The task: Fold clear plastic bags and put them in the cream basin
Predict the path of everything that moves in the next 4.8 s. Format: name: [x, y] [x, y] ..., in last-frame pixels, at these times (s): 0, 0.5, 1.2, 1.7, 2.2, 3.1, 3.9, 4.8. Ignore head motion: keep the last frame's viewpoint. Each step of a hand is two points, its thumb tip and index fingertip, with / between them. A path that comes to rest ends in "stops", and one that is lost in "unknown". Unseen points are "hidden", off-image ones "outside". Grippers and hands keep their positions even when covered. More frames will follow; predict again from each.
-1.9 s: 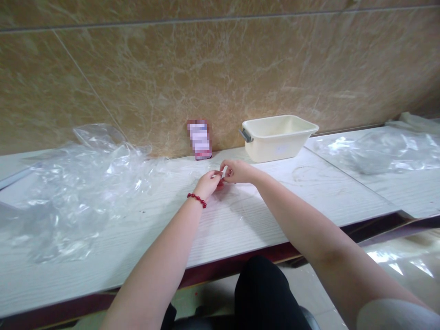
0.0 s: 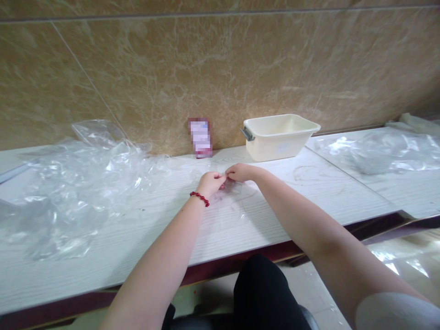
left hand: [226, 178]/[226, 183] [225, 182]/[226, 185] [227, 180]/[227, 184] [227, 180]/[225, 182] [226, 183]/[224, 176] [218, 178]/[221, 177] [216, 180]/[216, 175] [234, 196]/[228, 182]
right hand: [230, 177]/[231, 183] [230, 176]/[228, 177] [239, 177]/[236, 175] [235, 170]/[228, 170] [229, 176]/[228, 170] [235, 184]/[231, 178] [237, 187]/[231, 177] [238, 189]/[230, 177]

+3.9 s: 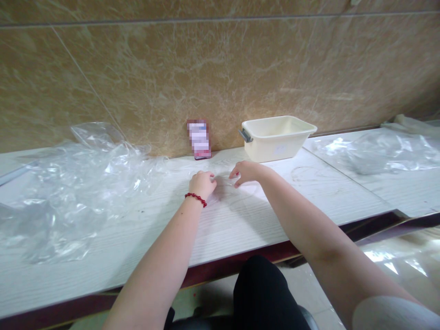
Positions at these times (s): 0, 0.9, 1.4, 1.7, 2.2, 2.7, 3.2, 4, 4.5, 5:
clear plastic bag: [221, 193] [221, 194] [221, 194] [221, 194] [221, 194] [220, 194] [222, 192] [221, 195] [222, 190] [218, 176]
left hand: [215, 181]/[215, 177] [233, 197]/[227, 183] [229, 195]/[225, 184] [225, 193]/[216, 181] [222, 190]/[210, 180] [197, 172]/[196, 165] [208, 210]/[211, 207] [189, 238]/[204, 232] [201, 215]/[206, 212] [194, 166]/[194, 168]
right hand: [236, 188]/[230, 178] [237, 190]/[229, 178] [240, 191]/[229, 173] [240, 190]/[228, 172] [238, 188]/[229, 171] [236, 171]/[233, 168] [238, 163]/[234, 163] [241, 159]/[235, 159] [234, 158]/[230, 160] [238, 173]/[224, 173]

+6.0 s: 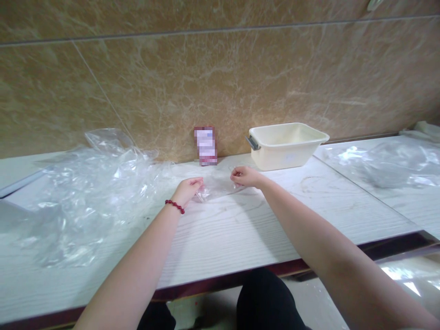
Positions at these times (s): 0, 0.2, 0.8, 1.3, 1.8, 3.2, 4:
left hand: [204, 182]/[205, 179] [205, 181]/[204, 176] [203, 179]/[200, 168] [203, 178]/[198, 170] [202, 184]/[197, 176] [199, 180]/[195, 175] [206, 185]/[203, 178]
right hand: [231, 178]/[232, 180] [231, 180]/[230, 177] [228, 179]/[226, 168] [236, 178]/[233, 168] [239, 181]/[234, 171] [239, 165]/[236, 164] [238, 167]/[235, 166]

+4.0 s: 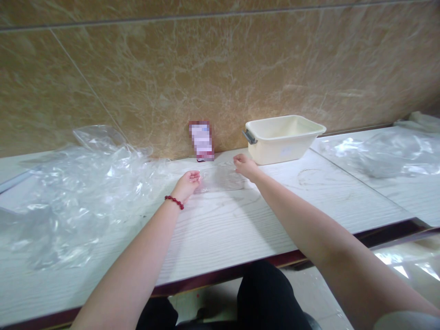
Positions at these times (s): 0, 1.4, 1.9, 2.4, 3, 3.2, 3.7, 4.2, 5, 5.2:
left hand: [203, 181]/[200, 175] [208, 189]/[201, 182] [200, 187]/[195, 183] [202, 183]/[199, 179] [201, 182]/[199, 177] [194, 181]/[192, 176] [218, 189]/[219, 179] unknown
right hand: [235, 162]/[232, 161] [235, 180]/[234, 184] [235, 181]/[233, 182] [233, 179]/[229, 177] [220, 184]/[223, 171] [219, 185]/[223, 171] [221, 182]/[222, 171] [240, 173]/[246, 164] [246, 195]/[237, 189] [244, 190]/[237, 186]

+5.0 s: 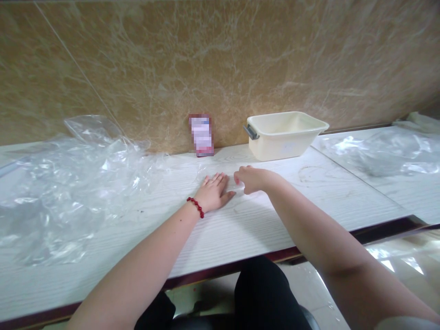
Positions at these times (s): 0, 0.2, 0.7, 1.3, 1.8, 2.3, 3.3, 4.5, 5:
clear plastic bag: [225, 180] [225, 180] [224, 177] [216, 165] [209, 177] [209, 177] [211, 178] [211, 175] [209, 175]
left hand: [234, 194]/[229, 178] [234, 192]/[230, 177] [230, 187]/[230, 176] [205, 165]/[211, 161] [196, 169]/[200, 164] [199, 176]/[203, 166] [201, 175]/[202, 170] [197, 171]/[199, 166] [194, 168]/[196, 161]
right hand: [247, 191]/[237, 185] [244, 187]/[237, 182] [240, 177]/[237, 175] [237, 146]/[233, 143] [220, 171]/[218, 172] [221, 167]/[220, 168] [221, 170]/[221, 170] [222, 167]/[230, 163] [219, 179]/[217, 177]

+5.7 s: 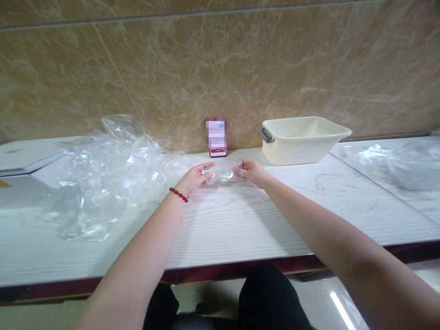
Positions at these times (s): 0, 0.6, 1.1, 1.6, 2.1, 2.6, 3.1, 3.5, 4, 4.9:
clear plastic bag: [222, 174] [224, 180] [225, 183] [223, 186] [224, 185] [225, 185] [226, 185] [224, 178] [222, 172] [237, 170]
left hand: [213, 175]/[215, 164] [212, 187]/[215, 174] [219, 179]/[219, 169] [216, 178]/[220, 176] [218, 179]/[223, 177] [219, 194]/[220, 179] [218, 197]/[220, 179] [216, 190]/[214, 168] [217, 184]/[213, 164] [228, 190]/[240, 185]
right hand: [233, 169]/[237, 169] [243, 175]/[242, 170] [238, 174]/[232, 173] [226, 182]/[218, 176] [222, 189]/[220, 179] [226, 187]/[226, 175] [234, 190]/[237, 172] [239, 172]/[239, 172] [234, 174]/[235, 176] [237, 169]/[235, 168]

